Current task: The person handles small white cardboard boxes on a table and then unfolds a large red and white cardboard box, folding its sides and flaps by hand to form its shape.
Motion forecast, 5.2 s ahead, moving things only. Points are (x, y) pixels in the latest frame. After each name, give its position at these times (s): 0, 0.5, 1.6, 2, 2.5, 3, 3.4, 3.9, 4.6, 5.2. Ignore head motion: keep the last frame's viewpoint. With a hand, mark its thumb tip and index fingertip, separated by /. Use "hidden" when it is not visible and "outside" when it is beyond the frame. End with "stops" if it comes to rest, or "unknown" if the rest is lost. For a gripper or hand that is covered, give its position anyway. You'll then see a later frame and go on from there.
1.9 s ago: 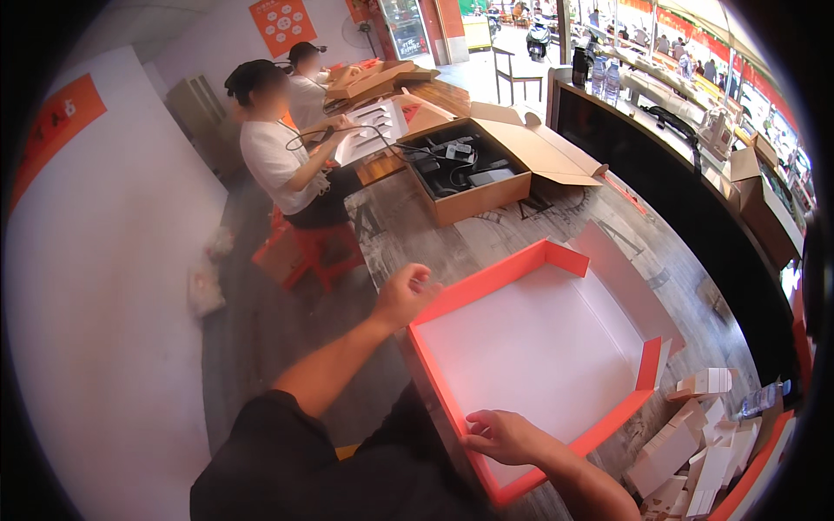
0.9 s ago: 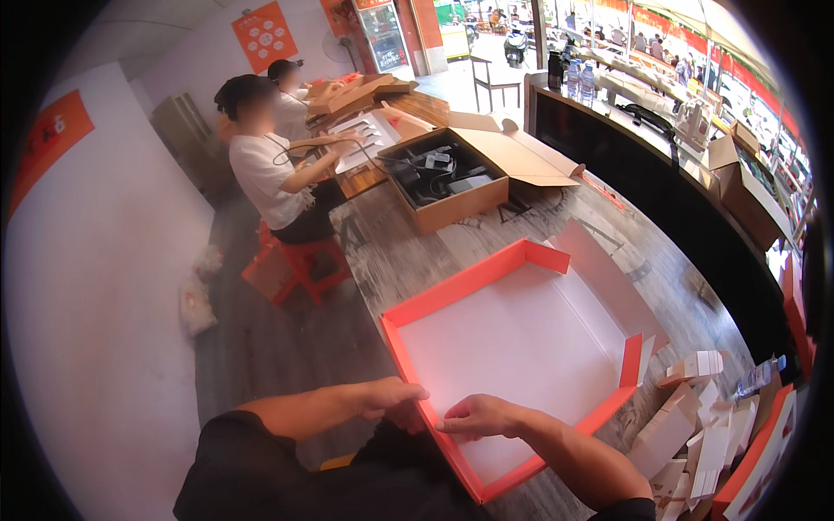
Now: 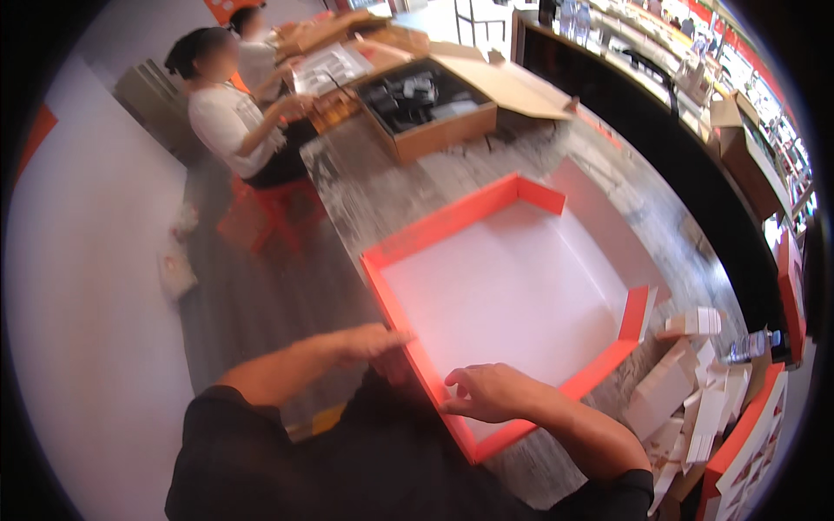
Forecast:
large red and white cardboard box: (502, 300) (505, 297) (519, 299) (510, 284) (508, 286) (506, 282) (503, 283) (499, 284) (485, 292) (498, 293)
left hand: (413, 335)/(410, 367) (404, 233)/(385, 221) (505, 256)/(512, 233) (612, 329)/(606, 310) (629, 347)/(624, 333) (591, 351)/(586, 356) (543, 397)/(553, 384) (546, 394)/(557, 379) (536, 402)/(538, 391) (427, 410)/(444, 389)
right hand: (444, 409)/(453, 385) (560, 377)/(574, 345) (636, 310)/(652, 286) (656, 303)/(664, 284) (660, 296)/(656, 279) (635, 297)/(622, 284) (648, 302)/(626, 282) (635, 304)/(637, 281) (546, 372)/(553, 367) (524, 390)/(543, 386)

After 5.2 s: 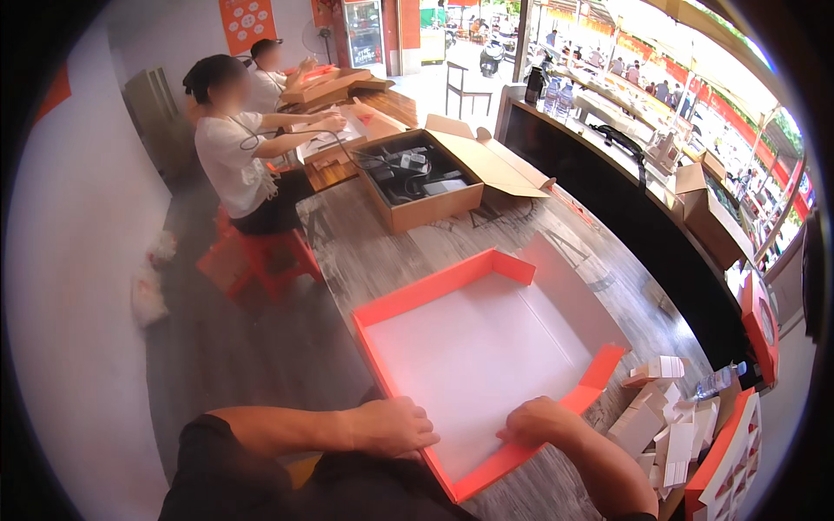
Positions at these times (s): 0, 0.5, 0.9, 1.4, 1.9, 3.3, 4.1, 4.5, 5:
large red and white cardboard box: (480, 354) (482, 369) (477, 364) (473, 359) (474, 361) (503, 354) (503, 356) (502, 359) (501, 349)
left hand: (413, 457)/(429, 439) (407, 464)/(420, 440) (391, 459)/(408, 432) (399, 460)/(414, 430) (411, 470)/(419, 423) (398, 448)/(389, 430) (392, 377)/(412, 350) (392, 315)/(402, 290) (367, 281)/(368, 261)
right hand: (502, 440)/(520, 437) (458, 476)/(478, 473) (460, 475)/(483, 468) (474, 467)/(491, 463) (480, 467)/(495, 466) (535, 467)/(570, 461) (538, 476)/(554, 427) stops

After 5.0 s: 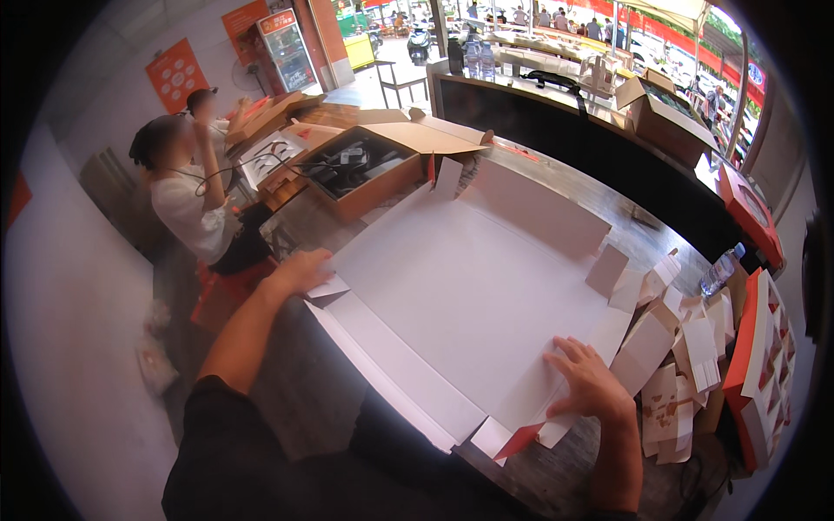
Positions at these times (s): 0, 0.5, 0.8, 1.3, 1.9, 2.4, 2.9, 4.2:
large red and white cardboard box: (472, 297) (461, 293) (463, 290) (467, 298) (458, 294) (446, 293) (450, 297) (422, 303)
left hand: (331, 275)/(329, 257) (322, 256)/(315, 265) (316, 264)/(306, 267) (319, 268)/(317, 262) (329, 275)/(329, 255) (331, 269)/(327, 245) (334, 247)/(330, 229) (259, 270)/(269, 271)
right hand: (553, 414)/(549, 358) (554, 415)/(548, 357) (556, 416)/(550, 358) (534, 409)/(553, 354) (536, 404)/(555, 351) (540, 396)/(561, 355) (588, 392)/(600, 363) (579, 380)/(595, 357)

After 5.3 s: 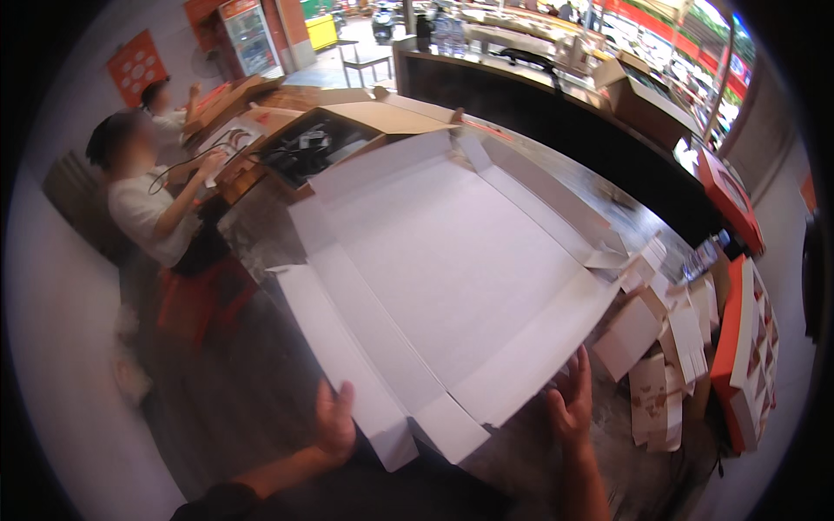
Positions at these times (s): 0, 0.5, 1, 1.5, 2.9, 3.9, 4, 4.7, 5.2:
large red and white cardboard box: (450, 280) (442, 282) (453, 284) (455, 287) (468, 272) (465, 266) stops
left hand: (347, 384)/(348, 364) (433, 441)/(441, 426) (445, 434)/(468, 447) (461, 443)/(484, 455) (333, 368)/(352, 329) (350, 330)/(362, 303) (352, 331)/(363, 303) (383, 339)/(395, 312) (382, 365)/(391, 320)
right hand: (547, 393)/(582, 345) (563, 374)/(598, 330) (548, 431)/(571, 401) (540, 454)/(545, 433) (523, 460)/(527, 403) (530, 405)/(530, 377) (527, 404)/(527, 375) (530, 393)/(535, 372) (530, 397)/(534, 376)

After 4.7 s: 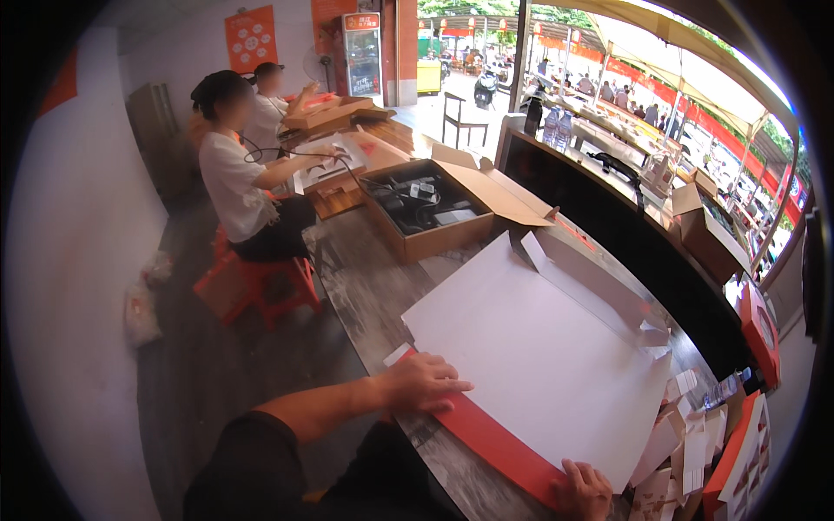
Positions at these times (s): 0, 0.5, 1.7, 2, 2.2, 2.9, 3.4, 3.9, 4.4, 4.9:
large red and white cardboard box: (541, 358) (541, 360) (528, 362) (526, 365) (529, 363) (498, 360) (477, 350) (473, 368) (485, 365) (490, 371)
left hand: (447, 404)/(468, 384) (440, 426)/(461, 389) (430, 279)/(426, 278) (454, 289)/(458, 290) (459, 286)/(463, 287) (387, 304)/(400, 299) (335, 345)/(348, 333) (318, 368)/(330, 361) (331, 387)/(342, 375) (363, 412)/(370, 394)
right hand: (558, 481)/(567, 464) (555, 484)/(564, 467) (557, 486)/(552, 478) (550, 494)/(546, 481) (542, 495)/(542, 480) (535, 502)/(535, 488) (549, 493)/(546, 480) (563, 471)/(559, 459) (581, 442)/(579, 428) (595, 434)/(612, 409)

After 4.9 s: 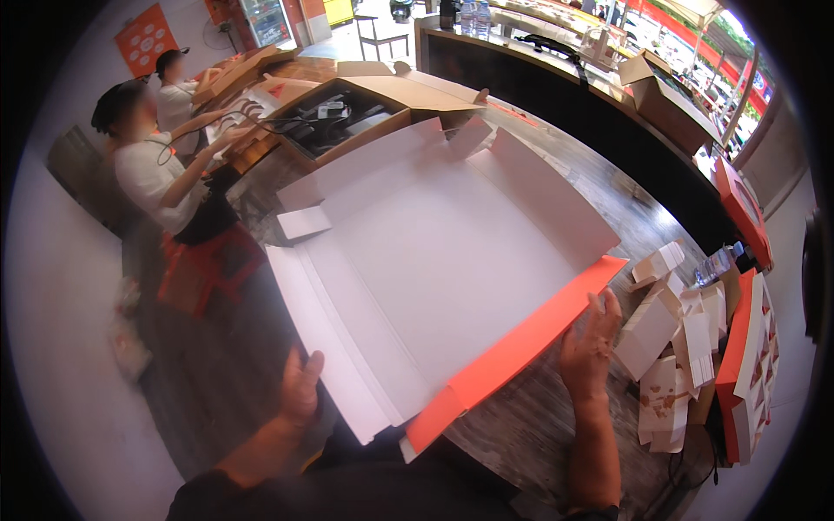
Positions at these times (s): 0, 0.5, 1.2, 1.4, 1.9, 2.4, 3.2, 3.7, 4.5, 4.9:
large red and white cardboard box: (437, 274) (449, 262) (474, 288) (471, 290) (476, 279) (475, 284) (476, 284) (475, 287) (471, 285) (464, 277)
left hand: (316, 353)/(321, 332) (411, 408)/(411, 383) (202, 300)/(246, 282) (281, 266)/(281, 250) (322, 250)/(315, 213) (402, 162)/(391, 139) (389, 155)/(388, 154) (382, 163)/(389, 163) (385, 168)/(383, 163) (370, 160)/(369, 156)
right hand: (580, 326)/(593, 294) (568, 344)/(586, 313) (597, 363)/(619, 319) (593, 360)/(618, 318) (591, 362)/(617, 318) (589, 360)/(615, 318) (589, 361)/(615, 317) (589, 361)/(615, 317) (591, 360)/(613, 317) (598, 361)/(618, 320)

